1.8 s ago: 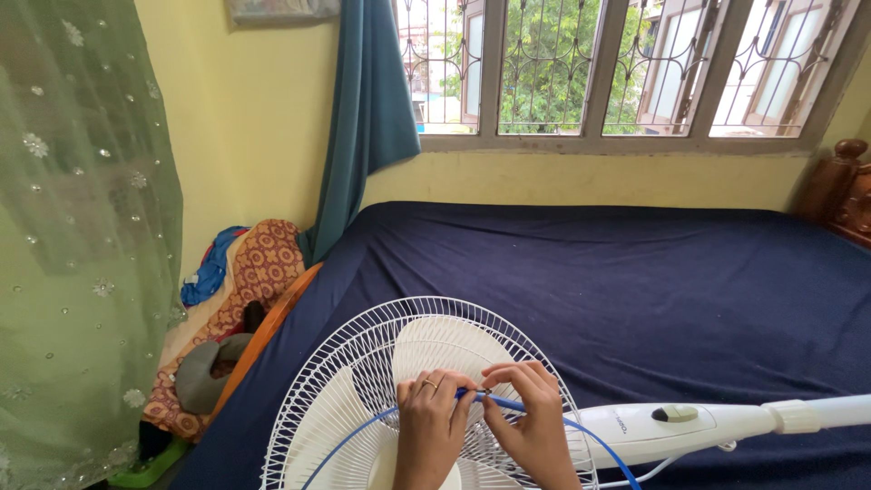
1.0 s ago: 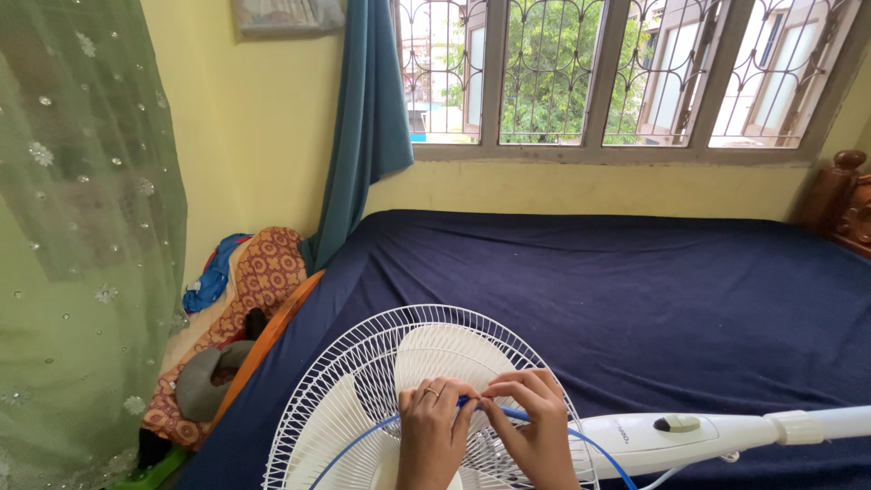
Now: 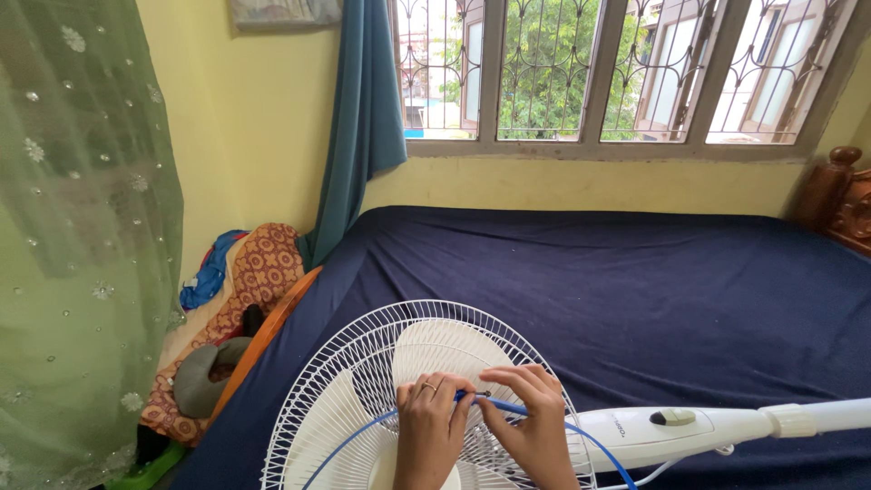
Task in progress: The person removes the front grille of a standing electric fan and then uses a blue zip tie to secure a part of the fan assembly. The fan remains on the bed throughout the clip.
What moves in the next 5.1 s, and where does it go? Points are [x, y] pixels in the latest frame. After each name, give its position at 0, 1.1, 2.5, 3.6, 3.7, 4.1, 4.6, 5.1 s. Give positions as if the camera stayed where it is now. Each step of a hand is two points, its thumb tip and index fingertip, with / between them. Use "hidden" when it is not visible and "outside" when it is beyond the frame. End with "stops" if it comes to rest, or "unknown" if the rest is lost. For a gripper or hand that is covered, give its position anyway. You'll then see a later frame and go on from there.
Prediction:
right hand: [483, 401]/[487, 378] [481, 397]/[485, 391] [486, 396]/[486, 385] [495, 396]/[497, 381] [497, 397]/[499, 370] [496, 393]/[496, 379] [493, 394]/[492, 376] [499, 388]/[495, 374]

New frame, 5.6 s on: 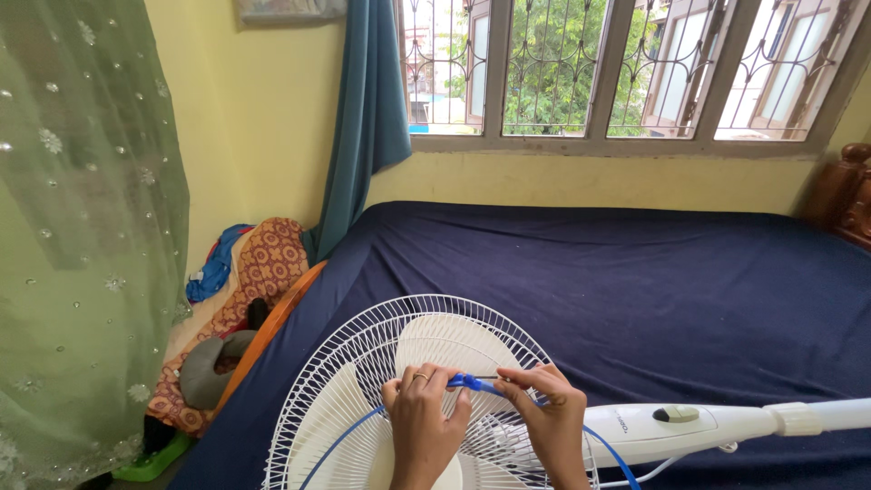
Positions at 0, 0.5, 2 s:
right hand: [496, 386]/[501, 366] [496, 383]/[504, 373] [738, 485]/[736, 473]

